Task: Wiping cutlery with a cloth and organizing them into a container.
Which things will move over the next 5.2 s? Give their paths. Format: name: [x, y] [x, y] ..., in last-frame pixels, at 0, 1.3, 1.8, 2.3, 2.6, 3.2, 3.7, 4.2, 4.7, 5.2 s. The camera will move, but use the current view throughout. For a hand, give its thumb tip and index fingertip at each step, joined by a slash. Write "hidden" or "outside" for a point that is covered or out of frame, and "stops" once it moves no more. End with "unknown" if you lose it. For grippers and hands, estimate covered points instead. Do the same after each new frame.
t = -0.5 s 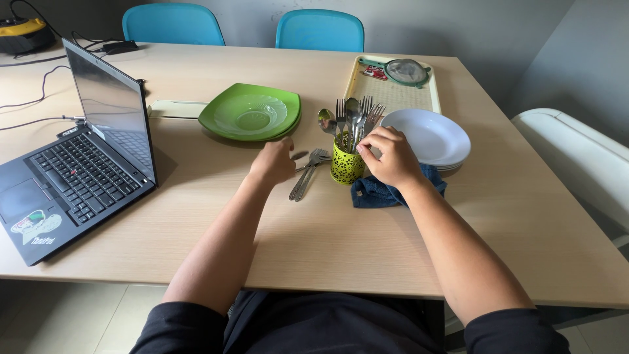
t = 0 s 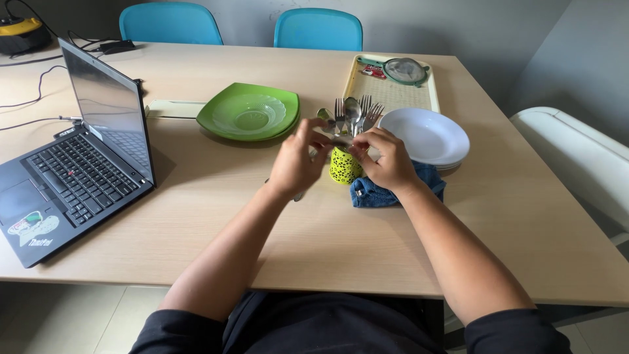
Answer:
small metal spoon: [335, 142] [361, 138] [361, 138] [361, 138] [361, 138] [361, 138] [361, 138] hidden hidden hidden
metal fork: [305, 175] [305, 175] [305, 175] [305, 175] [304, 171] [302, 174] [294, 171] [336, 149] [377, 126] [367, 141]
left hand: [328, 146]/[325, 123] [303, 162]/[298, 161] [300, 176]/[301, 172] [292, 172]/[294, 171] [293, 181]/[291, 175] [301, 185]/[297, 181] [305, 172]/[302, 170] [337, 169]/[338, 165] [337, 152]/[337, 141] [318, 159]/[318, 154]
right hand: [350, 146]/[351, 146] [375, 138]/[377, 140] [378, 138]/[379, 141] [378, 138]/[379, 141] [378, 139]/[379, 142] [376, 140]/[378, 143] [373, 134]/[375, 144] [342, 145]/[356, 170] [402, 114]/[396, 119] [379, 125]/[378, 131]

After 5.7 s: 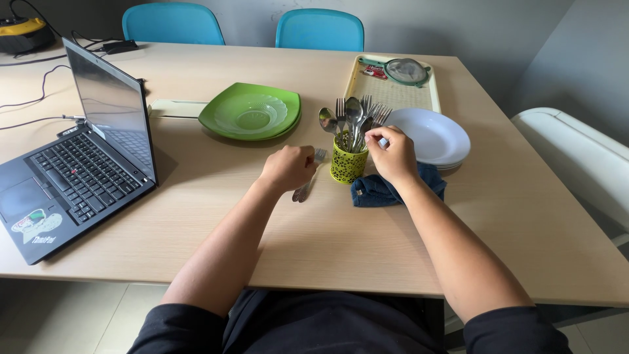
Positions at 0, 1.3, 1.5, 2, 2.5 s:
metal fork: [310, 181] [288, 112] [324, 112] [360, 133] [386, 123]
left hand: [311, 167]/[307, 167] [278, 128]/[277, 125] [308, 133]/[311, 128] [342, 154]/[347, 142] [307, 150]/[308, 146]
right hand: [367, 140]/[366, 136] [367, 136]/[364, 136] [352, 140]/[350, 142] [350, 143]/[348, 148] [381, 127]/[381, 137]

